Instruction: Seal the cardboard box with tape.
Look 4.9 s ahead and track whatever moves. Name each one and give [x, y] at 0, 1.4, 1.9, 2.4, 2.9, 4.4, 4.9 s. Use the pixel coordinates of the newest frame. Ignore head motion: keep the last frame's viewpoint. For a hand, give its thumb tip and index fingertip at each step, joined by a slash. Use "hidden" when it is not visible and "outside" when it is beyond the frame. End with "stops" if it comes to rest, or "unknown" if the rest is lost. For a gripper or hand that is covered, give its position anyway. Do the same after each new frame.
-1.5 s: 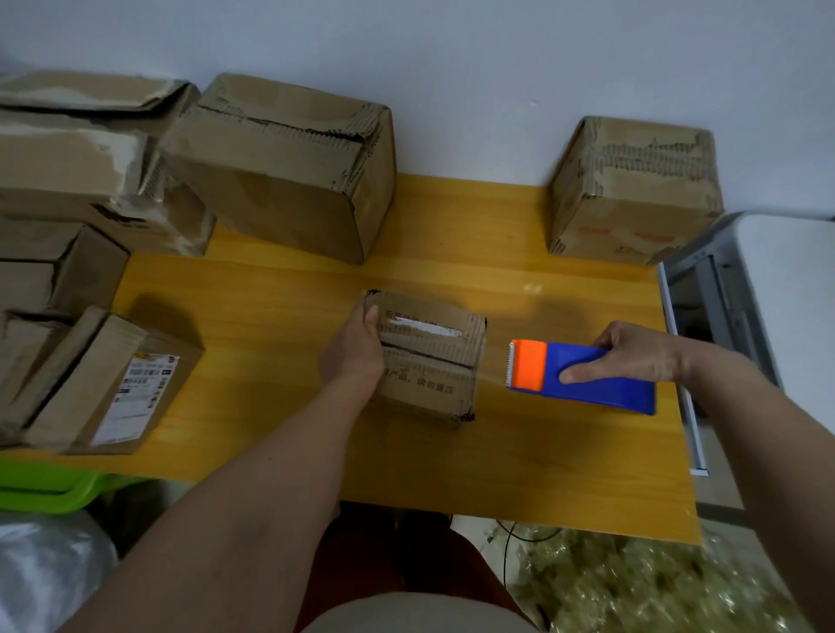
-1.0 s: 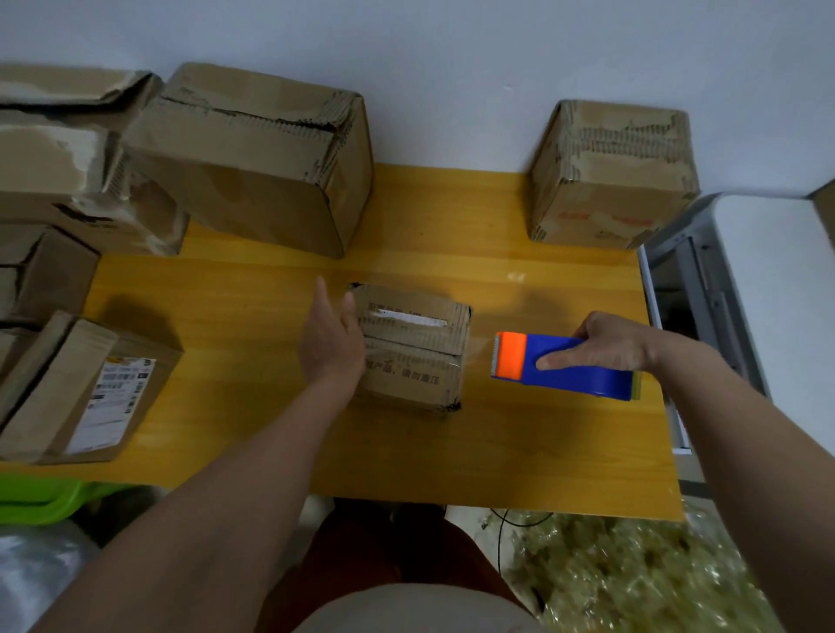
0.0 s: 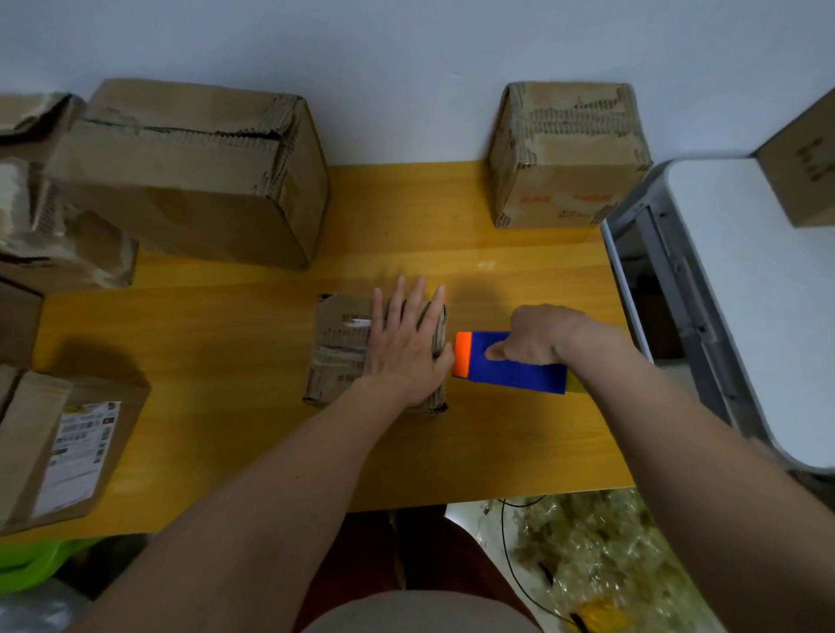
orange and blue tape dispenser: [511, 362] [486, 385] stops
left hand: [452, 341]/[440, 283] [311, 346]/[332, 351] [307, 351]/[327, 339] [330, 329]/[335, 329] [313, 326]/[334, 328] [304, 336]/[333, 348] [305, 313]/[333, 333]
right hand: [486, 346]/[518, 351] [428, 339]/[431, 357] [424, 340]/[424, 349] [372, 339]/[429, 337] [430, 332]/[417, 360] [431, 339]/[420, 340] [436, 328]/[422, 338]

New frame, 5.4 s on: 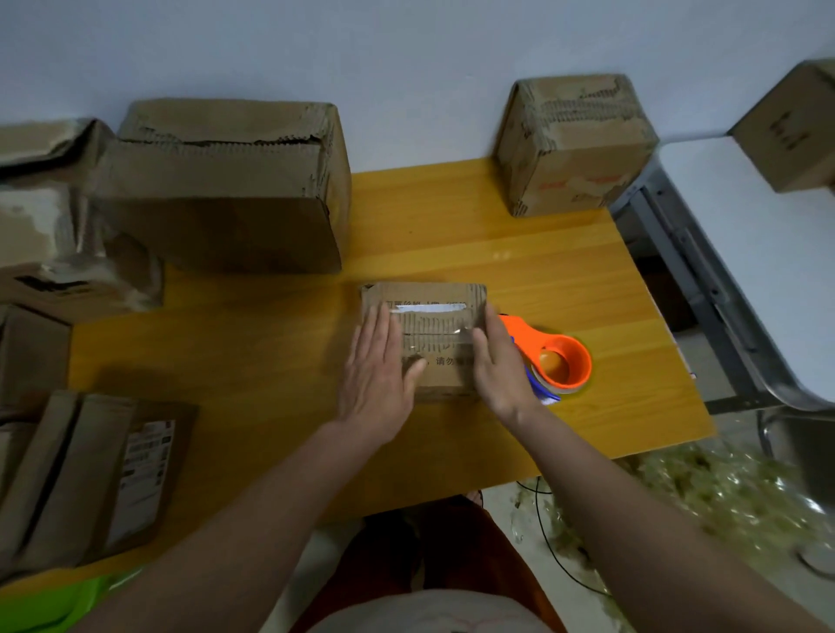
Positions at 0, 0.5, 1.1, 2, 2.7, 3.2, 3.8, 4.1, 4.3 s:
orange and blue tape dispenser: [545, 358] [543, 349] [544, 339] [574, 336] [566, 349] [550, 345] [533, 340] [533, 340] [528, 326]
left hand: [423, 355]/[392, 305] [495, 392]/[462, 315] [493, 370]/[495, 345] [534, 276]/[533, 282] [488, 256]/[477, 256] [471, 244]/[476, 246] [463, 256]/[432, 235] [481, 265]/[467, 286] [461, 254]/[437, 267]
right hand: [477, 329]/[491, 302] [518, 349]/[535, 328] [562, 351]/[566, 342] [580, 347]/[565, 343] [555, 339]/[545, 355] [532, 322]/[535, 355] [516, 321]/[519, 347] [518, 321]/[519, 347] [511, 310]/[512, 338]

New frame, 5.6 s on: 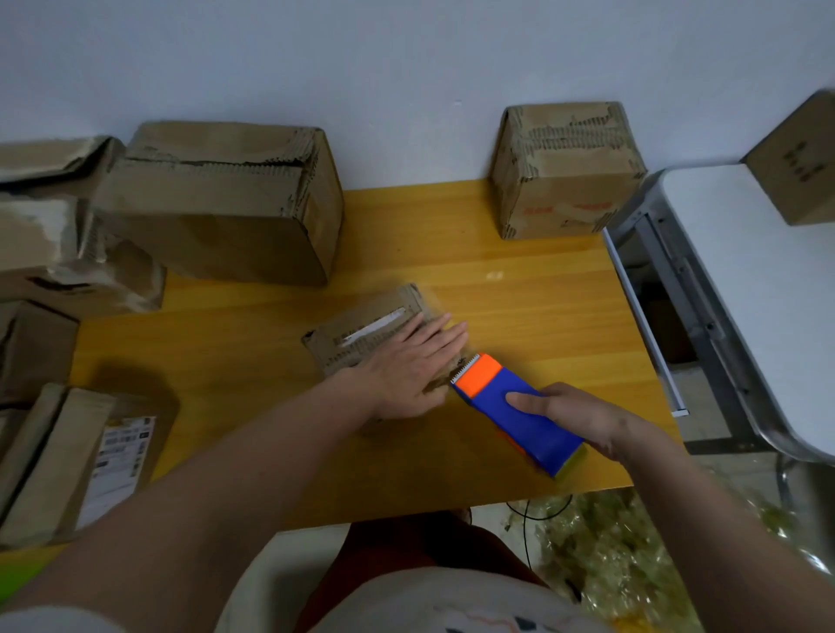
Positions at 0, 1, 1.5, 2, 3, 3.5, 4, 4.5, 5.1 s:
small cardboard box with printed text and white strip: [382, 350] [380, 352] [377, 354] [374, 350] [381, 350] [391, 366] [389, 367] [389, 369] [395, 350]
orange and blue tape dispenser: [518, 414] [530, 434] [543, 372] stops
left hand: [449, 385]/[464, 330] [461, 350]/[420, 294] [462, 363]/[419, 294] [453, 356]/[388, 296] [452, 378]/[394, 298] [390, 334]/[371, 287] [374, 315]/[370, 297] [340, 329]/[345, 355] [422, 379]/[444, 401]
right hand: [501, 396]/[509, 422] [507, 402]/[532, 422] [530, 393]/[555, 379] [451, 352]/[449, 328] [411, 307]/[408, 295] [385, 285]/[392, 301] [439, 339]/[422, 336] [425, 294]/[435, 287] [437, 306]/[434, 285]

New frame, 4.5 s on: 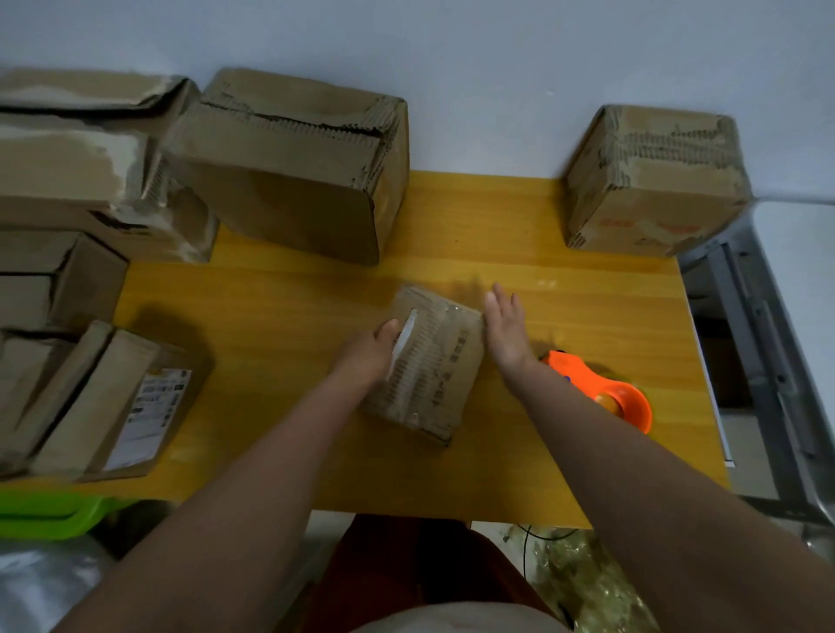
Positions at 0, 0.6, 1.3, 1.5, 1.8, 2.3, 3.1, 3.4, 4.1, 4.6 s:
small cardboard box with printed text and white strip: [428, 363] [439, 344] [436, 342] [438, 347] stops
orange and blue tape dispenser: [601, 393] [601, 393] [598, 395] [590, 382] [594, 400] [606, 434] [557, 394] [548, 384] [552, 404] [567, 488]
left hand: [393, 315]/[390, 342] [475, 384]/[493, 411] [509, 398]/[472, 303] [539, 349]/[503, 283] [535, 300]/[543, 306] [535, 312]/[538, 320] [495, 262]/[488, 273] [496, 273]/[488, 285] [497, 275]/[482, 297] [493, 282]/[488, 266]
right hand: [486, 293]/[494, 287] [496, 307]/[494, 285] [575, 412]/[592, 415] [579, 405]/[578, 403] [587, 422]/[571, 398] [570, 412]/[557, 411] [524, 370]/[520, 398] [519, 364]/[519, 392] [532, 380]/[523, 410] [543, 461]/[533, 475]

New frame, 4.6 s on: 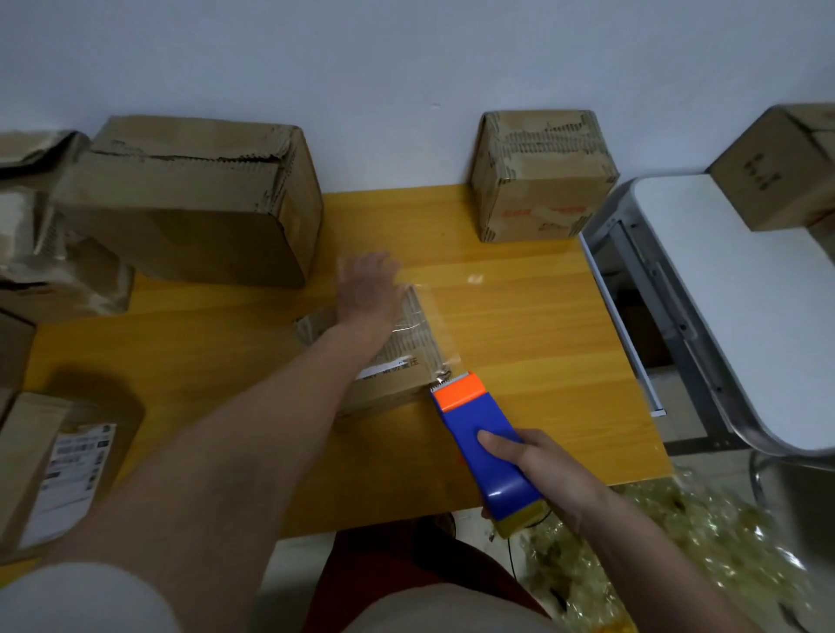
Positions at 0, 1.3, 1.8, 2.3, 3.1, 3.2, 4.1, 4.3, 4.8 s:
small cardboard box with printed text and white strip: [373, 350] [366, 352] [363, 355] [353, 348] [356, 346] [353, 348] [351, 350] [357, 355] [359, 353]
orange and blue tape dispenser: [488, 450] [521, 399] [520, 380] stops
left hand: [408, 281]/[403, 267] [456, 373]/[410, 296] [466, 386]/[394, 296] [437, 374]/[378, 294] [436, 377]/[377, 297] [435, 374]/[377, 296] [435, 375]/[370, 294] [376, 332]/[345, 289] [278, 315]/[306, 325]
right hand: [471, 433]/[467, 450] [509, 397]/[533, 421] [502, 368]/[533, 363] [423, 344]/[413, 337] [402, 296]/[398, 281] [394, 295]/[386, 283] [420, 346]/[408, 337] [425, 339]/[411, 333] [449, 327]/[415, 340]

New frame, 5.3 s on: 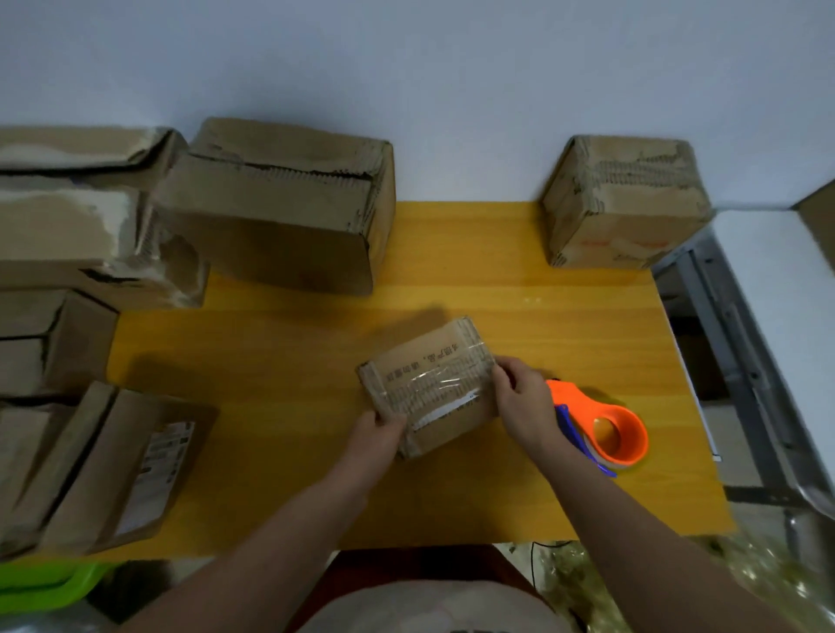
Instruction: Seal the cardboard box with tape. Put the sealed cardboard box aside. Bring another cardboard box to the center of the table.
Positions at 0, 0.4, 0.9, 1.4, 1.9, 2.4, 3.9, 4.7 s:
small cardboard box with printed text and white strip: [431, 386] [498, 296] [549, 295] [633, 284] [663, 280] [640, 288] stops
narrow cardboard box with white shipping label: [117, 470] [117, 470] [117, 470] [117, 470] [117, 470] [117, 470] [371, 410] [444, 419]
left hand: [400, 410]/[398, 412] [464, 310]/[456, 299] [532, 333]/[489, 274] [621, 311]/[610, 296] [507, 303]/[506, 305] [197, 387]/[200, 355] [322, 458]/[282, 386] [450, 478]/[412, 381]
right hand: [496, 368]/[489, 362] [563, 314]/[562, 292] [583, 315]/[612, 272] [692, 319]/[680, 280] [617, 308]/[592, 268] [336, 392]/[323, 350] [330, 440]/[353, 388] [469, 437]/[460, 396]

